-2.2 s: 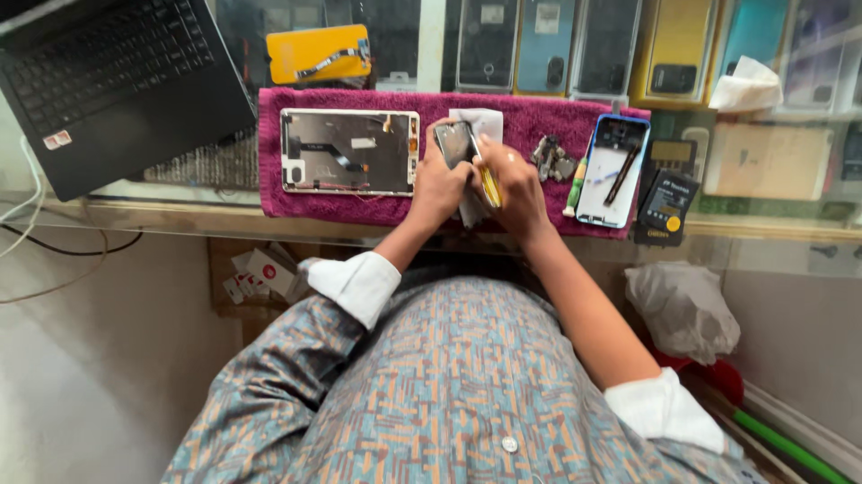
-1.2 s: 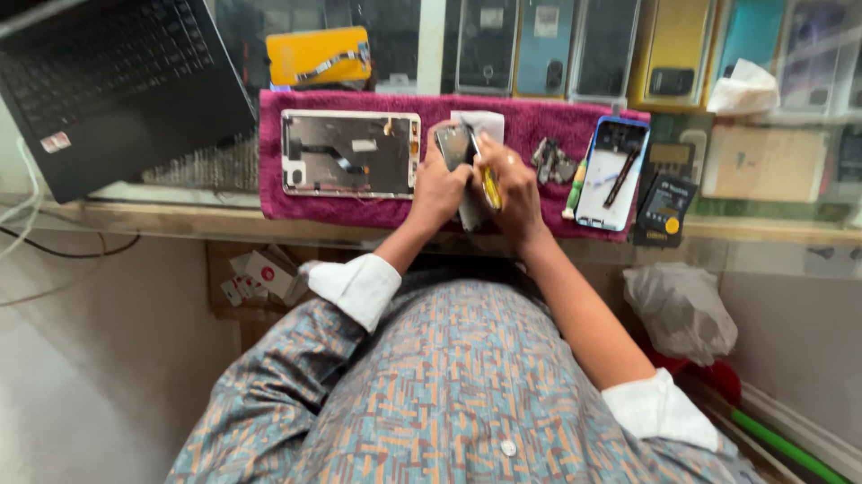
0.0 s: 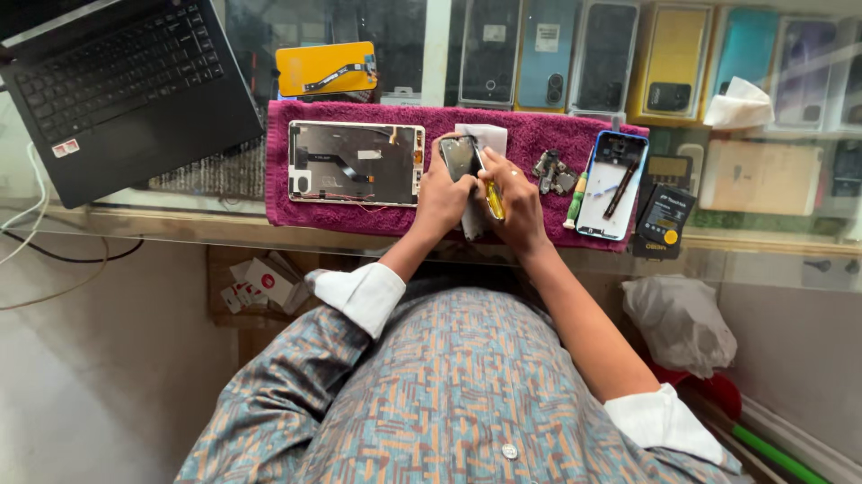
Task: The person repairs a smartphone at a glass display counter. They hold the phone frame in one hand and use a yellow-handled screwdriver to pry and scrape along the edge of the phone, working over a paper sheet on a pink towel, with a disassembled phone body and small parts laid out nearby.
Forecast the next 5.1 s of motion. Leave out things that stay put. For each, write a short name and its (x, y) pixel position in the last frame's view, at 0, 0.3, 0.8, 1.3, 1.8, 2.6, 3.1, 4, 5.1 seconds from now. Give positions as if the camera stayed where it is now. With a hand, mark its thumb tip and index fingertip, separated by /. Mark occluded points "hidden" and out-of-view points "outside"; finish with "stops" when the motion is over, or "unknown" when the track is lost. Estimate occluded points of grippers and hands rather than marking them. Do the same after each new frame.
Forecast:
grey and black phone frame: (467, 183) (469, 185) (474, 193) (480, 210) (490, 221) (486, 209) (492, 220) (485, 224) (480, 224)
yellow-handled screwdriver: (492, 194) (511, 185) (536, 150) (507, 163) (540, 147) (614, 324) (564, 192) (542, 205) (520, 204)
left hand: (470, 177)/(455, 135) (472, 175)/(456, 134) (479, 189)/(464, 133) (483, 206)/(474, 147) (490, 215)/(492, 155) (489, 203)/(481, 146) (498, 212)/(492, 151) (490, 219)/(480, 166) (480, 219)/(466, 160)
right hand: (478, 177)/(485, 166) (494, 172)/(500, 161) (512, 142)/(511, 135) (485, 161)/(506, 161) (526, 136)/(550, 140) (602, 332)/(604, 324) (534, 188)/(531, 190) (514, 200)/(510, 204) (498, 197)/(498, 203)

